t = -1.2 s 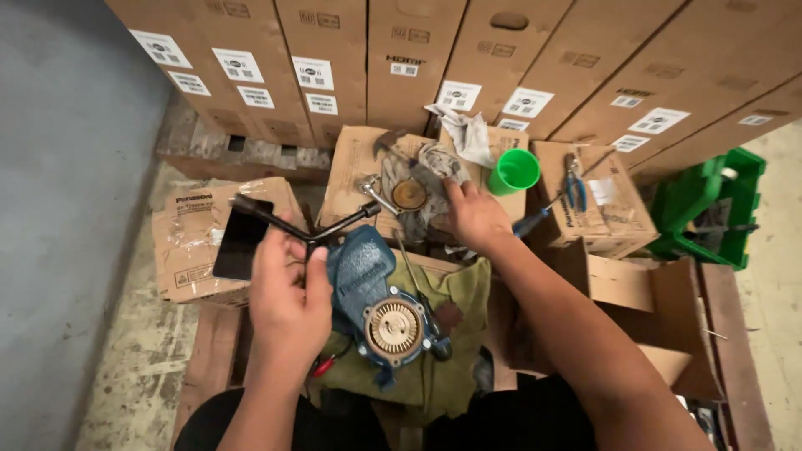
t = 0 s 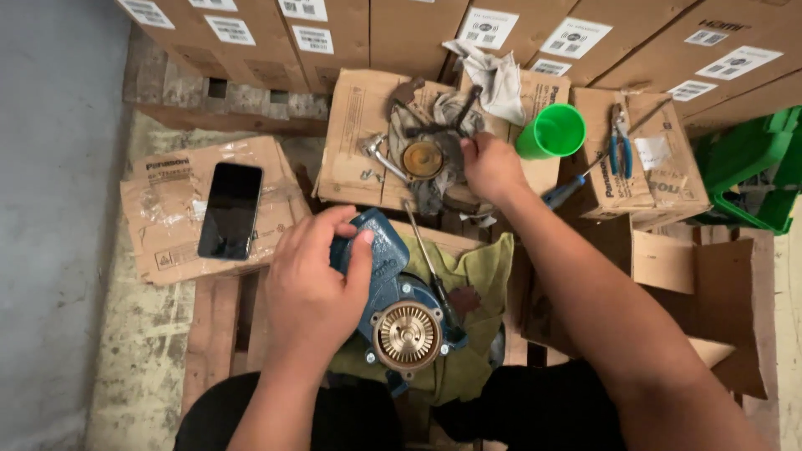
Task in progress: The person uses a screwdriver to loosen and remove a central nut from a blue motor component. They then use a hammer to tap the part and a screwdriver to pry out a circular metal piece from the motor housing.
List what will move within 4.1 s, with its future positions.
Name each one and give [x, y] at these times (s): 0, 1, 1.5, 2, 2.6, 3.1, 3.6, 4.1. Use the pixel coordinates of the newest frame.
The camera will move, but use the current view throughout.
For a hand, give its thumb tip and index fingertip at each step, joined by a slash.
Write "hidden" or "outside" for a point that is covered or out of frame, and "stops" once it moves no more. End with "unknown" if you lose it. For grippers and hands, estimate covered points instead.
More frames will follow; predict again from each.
blue pump motor with brass impeller: [392, 301] [380, 297] [379, 291] [386, 292] [365, 292] stops
left hand: [366, 231]/[354, 212] [409, 349]/[422, 317] [404, 342]/[418, 306] [403, 333]/[407, 293] [375, 313]/[375, 282] [389, 323]/[376, 284] [390, 359]/[386, 309] outside
right hand: [463, 143]/[474, 149] [569, 281]/[568, 261] [525, 245]/[526, 239] [479, 270]/[490, 278] [739, 339]/[724, 312] [599, 448]/[594, 449] [544, 371]/[559, 374] outside

